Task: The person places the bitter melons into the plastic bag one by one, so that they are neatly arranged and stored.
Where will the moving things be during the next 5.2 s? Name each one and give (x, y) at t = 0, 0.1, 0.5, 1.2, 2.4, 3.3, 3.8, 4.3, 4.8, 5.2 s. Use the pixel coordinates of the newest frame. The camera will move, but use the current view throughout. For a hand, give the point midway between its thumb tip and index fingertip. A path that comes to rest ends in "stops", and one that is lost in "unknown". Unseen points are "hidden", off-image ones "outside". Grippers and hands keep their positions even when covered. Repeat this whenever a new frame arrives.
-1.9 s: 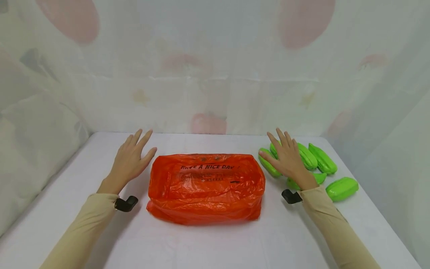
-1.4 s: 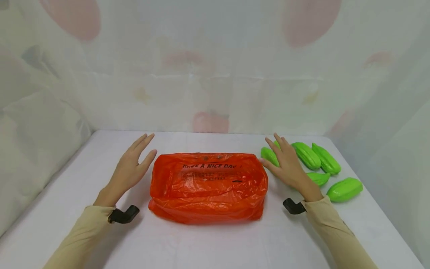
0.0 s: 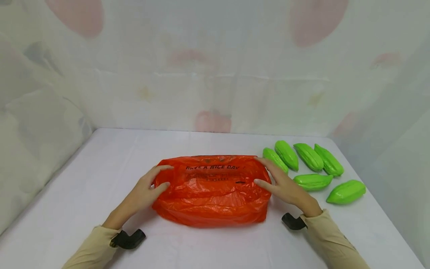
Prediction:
right hand: (251, 170) (250, 171) (247, 173) (255, 166) (266, 163) (262, 158) (265, 159) (264, 160) (266, 157) (266, 155)

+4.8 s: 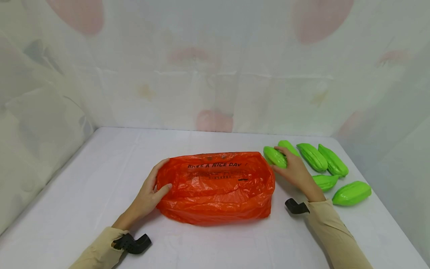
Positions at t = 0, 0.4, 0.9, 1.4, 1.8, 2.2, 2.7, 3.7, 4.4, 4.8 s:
green bitter melon: (277, 158) (277, 155) (277, 152) (277, 151) (277, 150) (275, 150) (268, 152) (246, 160) (228, 167) (217, 172)
right hand: (270, 157) (271, 154) (271, 151) (270, 150) (269, 149) (269, 149) (261, 152) (239, 161) (221, 166) (209, 170)

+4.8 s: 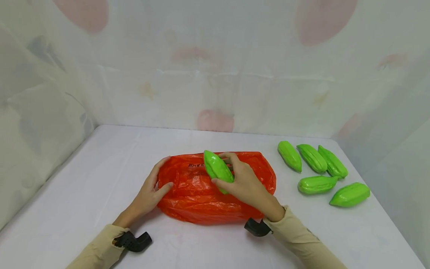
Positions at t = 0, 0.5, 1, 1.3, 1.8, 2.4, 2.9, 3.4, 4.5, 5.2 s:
green bitter melon: (218, 171) (207, 176) (200, 177) (198, 179) (195, 182) (184, 186) stops
right hand: (210, 170) (198, 174) (192, 175) (190, 177) (188, 177) (183, 179) (183, 182) (181, 184) (187, 184) (200, 184)

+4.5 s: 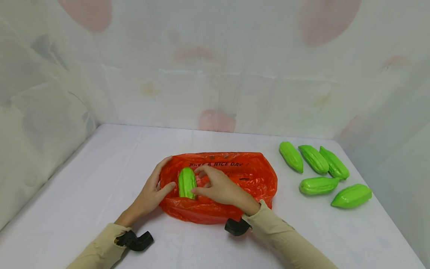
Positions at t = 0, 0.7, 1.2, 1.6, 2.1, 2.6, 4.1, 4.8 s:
right hand: (187, 183) (200, 182) (212, 181) (220, 181) (233, 179) (244, 179) (272, 171) (282, 175)

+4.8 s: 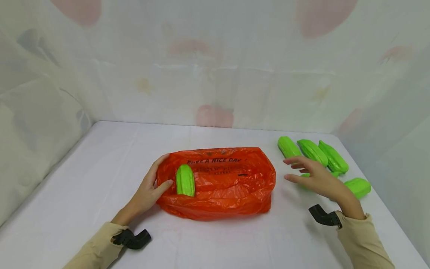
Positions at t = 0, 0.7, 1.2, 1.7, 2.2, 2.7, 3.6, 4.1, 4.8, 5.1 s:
green bitter melon: (318, 180) (318, 180) (316, 180) (315, 178) (312, 178) (306, 178) (304, 178) (300, 177) (296, 174) (295, 174)
right hand: (281, 170) (292, 175) (297, 179) (303, 181) (300, 181) (292, 179) (293, 180) (290, 175) (286, 172) (285, 170)

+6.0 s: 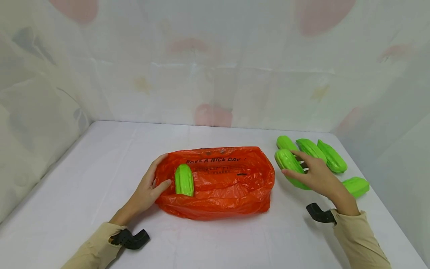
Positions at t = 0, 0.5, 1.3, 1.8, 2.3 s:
green bitter melon: (292, 168) (290, 166) (280, 159) (265, 158) (254, 157)
right hand: (284, 162) (283, 158) (273, 150) (256, 150) (244, 151)

